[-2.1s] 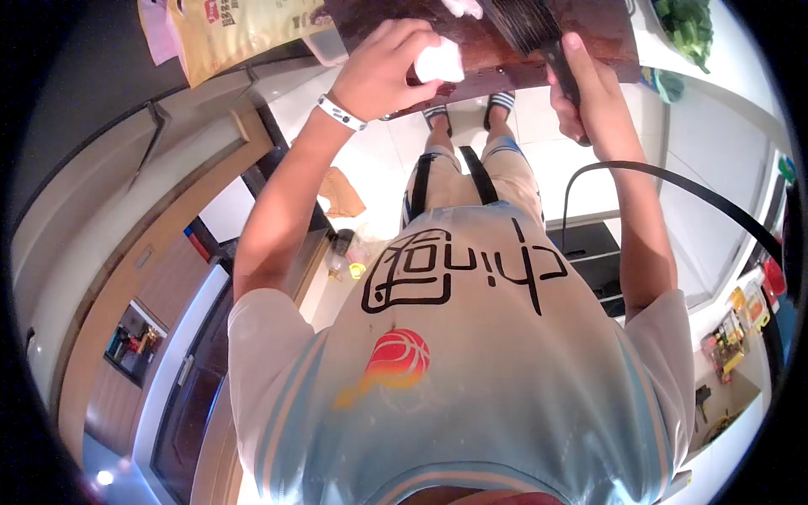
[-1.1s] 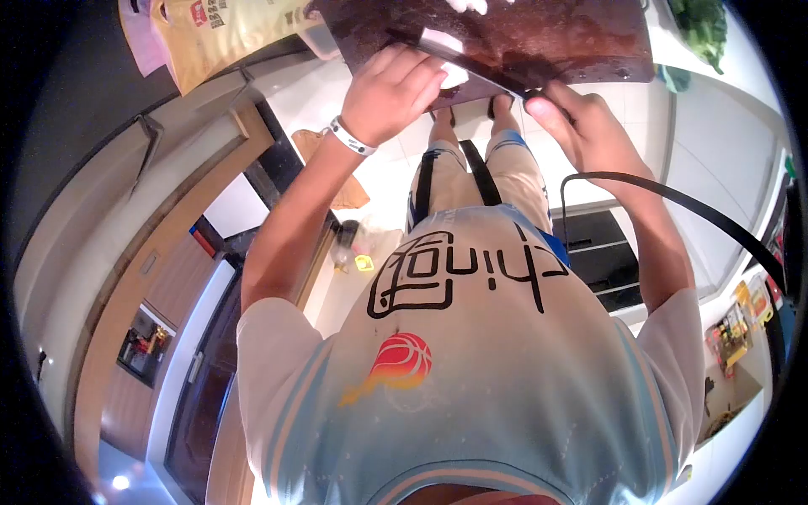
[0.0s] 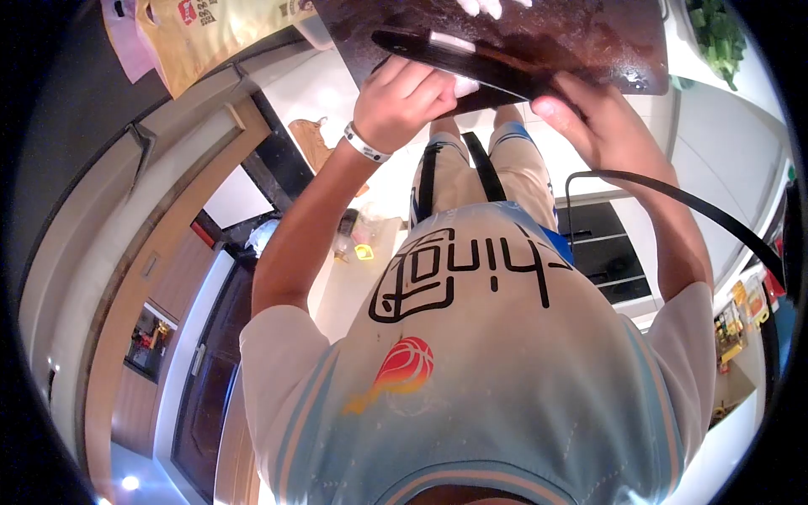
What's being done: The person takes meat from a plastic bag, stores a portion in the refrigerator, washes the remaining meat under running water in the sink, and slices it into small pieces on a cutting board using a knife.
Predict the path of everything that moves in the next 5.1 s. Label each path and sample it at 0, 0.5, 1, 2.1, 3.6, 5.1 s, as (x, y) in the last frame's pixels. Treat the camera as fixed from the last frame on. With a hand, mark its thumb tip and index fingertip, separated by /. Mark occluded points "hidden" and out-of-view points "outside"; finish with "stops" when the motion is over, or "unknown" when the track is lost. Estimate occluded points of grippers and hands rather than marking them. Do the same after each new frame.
dark cleaver knife: (470, 66) (435, 45) (491, 75) (556, 68) (456, 68) (479, 78)
right hand: (535, 107)/(558, 102) (505, 83)/(524, 83) (543, 114)/(560, 118) (566, 79)/(586, 113) (504, 97)/(523, 103) (542, 109)/(558, 117)

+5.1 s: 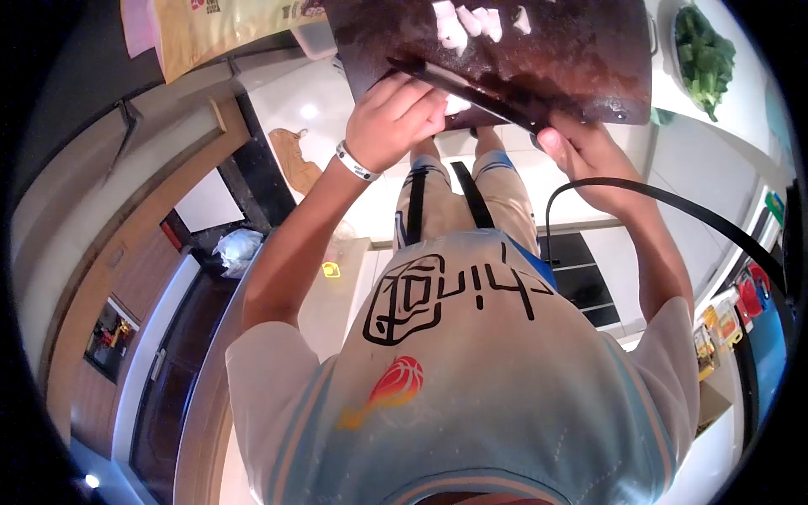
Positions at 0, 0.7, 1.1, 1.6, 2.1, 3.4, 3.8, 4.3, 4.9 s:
dark cleaver knife: (477, 97) (478, 103) (503, 96) (506, 95) (469, 105) (537, 41) (471, 109) (440, 99) (400, 84)
white pork fat chunk: (454, 102) (452, 103) (453, 97) (449, 94) (447, 106) (449, 100) (446, 107) (438, 112) (437, 109)
right hand: (536, 130)/(547, 142) (528, 135)/(538, 149) (548, 119)/(549, 143) (565, 117)/(568, 161) (524, 139)/(539, 146) (577, 46)/(571, 108) (534, 142)/(555, 156) (508, 136)/(515, 134) (480, 139)/(483, 120)

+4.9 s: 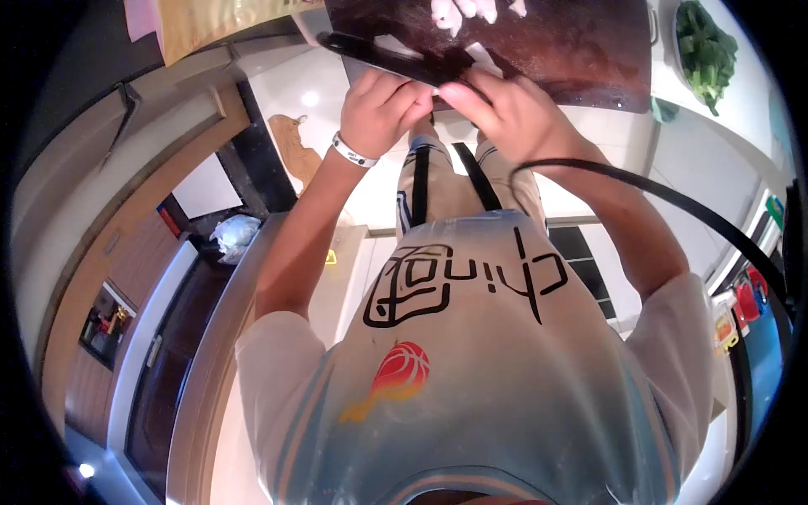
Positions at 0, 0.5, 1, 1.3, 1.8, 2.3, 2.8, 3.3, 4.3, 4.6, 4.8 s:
dark cleaver knife: (394, 62) (479, 18) (519, 21) (476, 78) (466, 89) (450, 84) (463, 94) (404, 56) (581, 22) (546, 54) (473, 82)
white pork fat chunk: (432, 90) (441, 81) (443, 81) (439, 81) (436, 90) (428, 69) (431, 73) (440, 84) (436, 86) (434, 87) (430, 82)
left hand: (422, 98)/(423, 86) (424, 92)/(432, 75) (421, 87)/(432, 75) (424, 95)/(430, 80) (425, 100)/(426, 91) (424, 101)/(423, 94) (424, 99)/(425, 90) (427, 94)/(434, 82) (461, 39)/(457, 8) (413, 66)/(407, 39) (427, 109)/(427, 92)
right hand: (473, 117)/(477, 100) (553, 31)/(547, 102) (587, 35)/(576, 99) (539, 119)/(552, 139) (526, 136)/(548, 133) (507, 117)/(518, 115) (508, 134)/(521, 128) (478, 92)/(492, 102) (639, 44)/(614, 103) (607, 84)/(583, 139) (534, 119)/(545, 144)

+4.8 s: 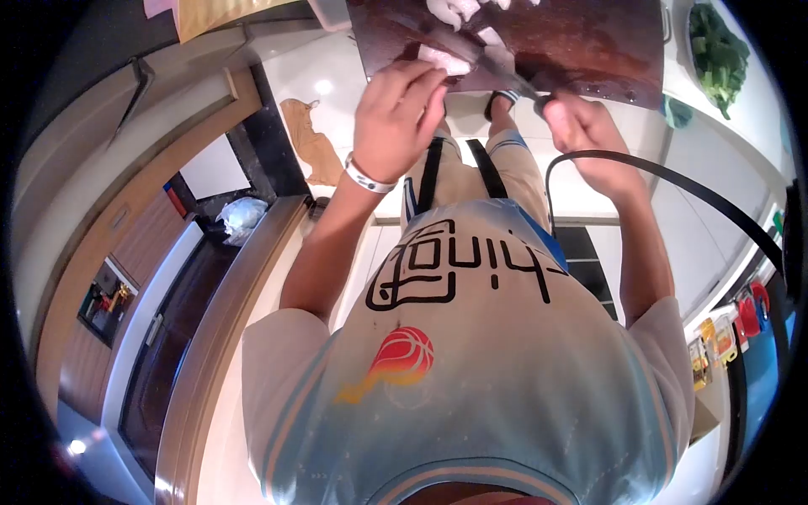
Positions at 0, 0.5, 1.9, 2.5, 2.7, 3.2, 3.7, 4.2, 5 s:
dark cleaver knife: (486, 63) (458, 75) (418, 58) (438, 71) (455, 35) (466, 35) (453, 40) (429, 51) (419, 48)
white pork fat chunk: (443, 61) (442, 58) (419, 52) (422, 59) (413, 65) stops
left hand: (439, 88)/(439, 71) (438, 96)/(442, 85) (414, 78)/(413, 67) (416, 76)/(415, 67) (415, 78)/(407, 64) (420, 43)/(416, 18) (402, 45)/(392, 26) (394, 50)/(395, 39) (385, 48)/(389, 34)
right hand: (545, 101)/(556, 129) (513, 114)/(541, 113) (461, 98)/(475, 106) (468, 101)/(483, 114) (506, 70)/(510, 122) (523, 81)/(523, 133) (503, 81)/(509, 128) (461, 88)/(474, 107) (452, 86)/(467, 100)

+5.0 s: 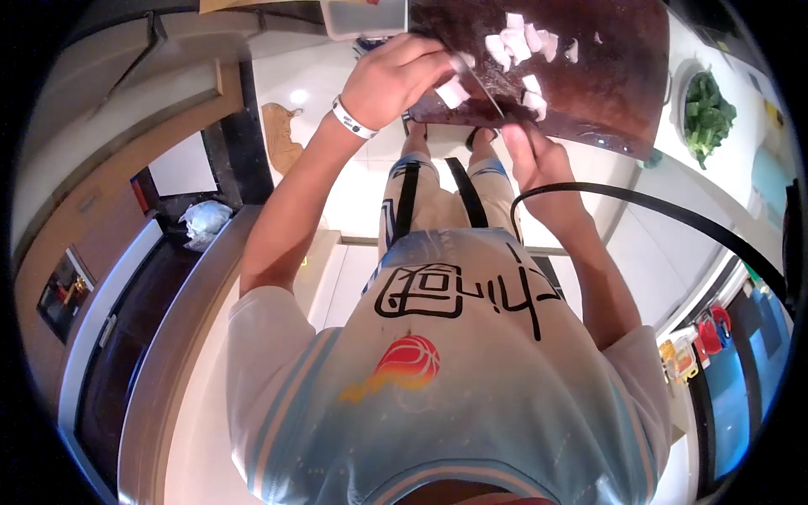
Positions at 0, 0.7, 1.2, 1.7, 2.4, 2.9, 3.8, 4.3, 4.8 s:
dark cleaver knife: (477, 82) (500, 92) (502, 81) (499, 85) (573, 42) (583, 84) (510, 114) (503, 105) (492, 105)
white pork fat chunk: (452, 92) (452, 92) (452, 92) (452, 92) (452, 92) (452, 92) (456, 86) (446, 74) (464, 72)
small pork fat piece: (462, 61) (507, 35) (498, 18) (503, 18) (447, 21) (462, 13) (473, 19) stops
left hand: (440, 73)/(448, 60) (511, 27)/(503, 31) (498, 33)/(493, 29) (493, 42)/(498, 34) (450, 47)/(446, 32) (454, 29)/(456, 8) (449, 111)/(457, 101) (431, 92)/(440, 75) (459, 93)/(461, 77)
right hand: (508, 127)/(507, 139) (517, 120)/(526, 132) (517, 114)/(522, 126) (522, 111)/(520, 124) (616, 116)/(591, 157) (616, 151)/(595, 186) (538, 160)/(537, 169) (540, 162)/(532, 173) (531, 155)/(538, 176)

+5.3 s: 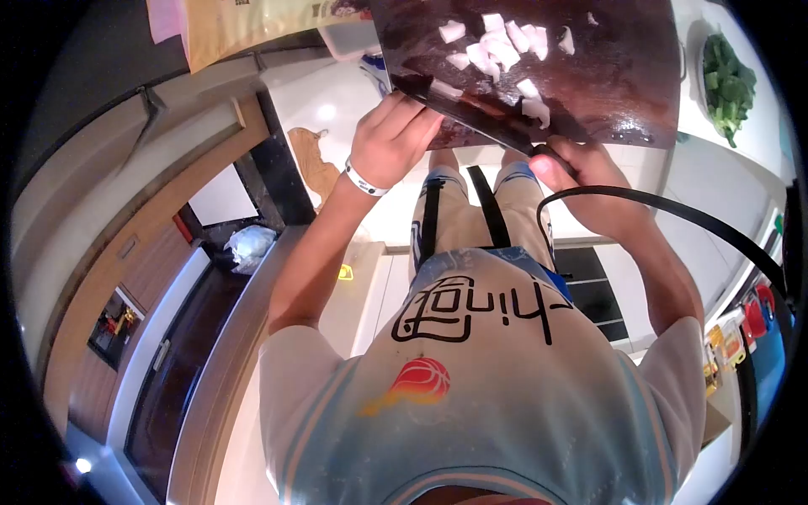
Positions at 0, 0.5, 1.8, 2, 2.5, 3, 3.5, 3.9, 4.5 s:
dark cleaver knife: (473, 119) (477, 119) (490, 93) (471, 88) (486, 69) (489, 105) (493, 105) (495, 104) (478, 84)
white pork fat chunk: (444, 92) (446, 89) (460, 86) (459, 88) (453, 89) (463, 91) stops
left hand: (435, 123)/(436, 110) (435, 122)/(436, 108) (450, 108)/(457, 92) (448, 107)/(452, 92) (446, 111)/(455, 95) (454, 114)/(456, 100) (457, 110)/(461, 96) stops
right hand: (529, 160)/(538, 159) (526, 167)/(537, 162) (527, 135)/(532, 151) (511, 130)/(520, 152) (547, 134)/(561, 176) (533, 152)/(547, 167) (537, 153)/(549, 156) (532, 139)/(544, 146) (523, 127)/(529, 138)

